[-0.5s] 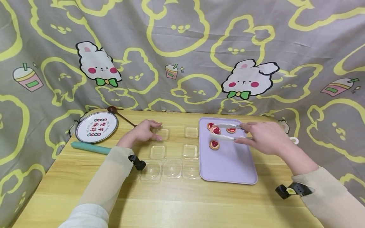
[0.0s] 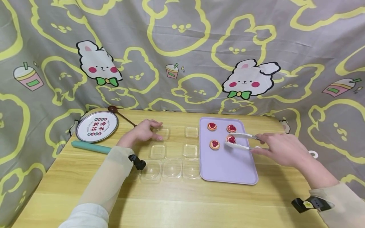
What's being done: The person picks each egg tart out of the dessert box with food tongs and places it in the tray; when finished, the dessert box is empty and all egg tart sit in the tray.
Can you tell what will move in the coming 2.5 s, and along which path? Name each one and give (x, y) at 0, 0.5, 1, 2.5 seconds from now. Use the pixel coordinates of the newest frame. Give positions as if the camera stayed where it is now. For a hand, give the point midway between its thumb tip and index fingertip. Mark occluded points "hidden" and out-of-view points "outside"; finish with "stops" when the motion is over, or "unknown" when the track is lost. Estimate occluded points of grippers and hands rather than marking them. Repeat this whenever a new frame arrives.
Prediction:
white food tongs: (244, 141) (248, 149) (248, 149) (269, 143)
egg tart with red topping: (231, 140) (234, 147) stops
right hand: (254, 145) (257, 152) (257, 151) (276, 148)

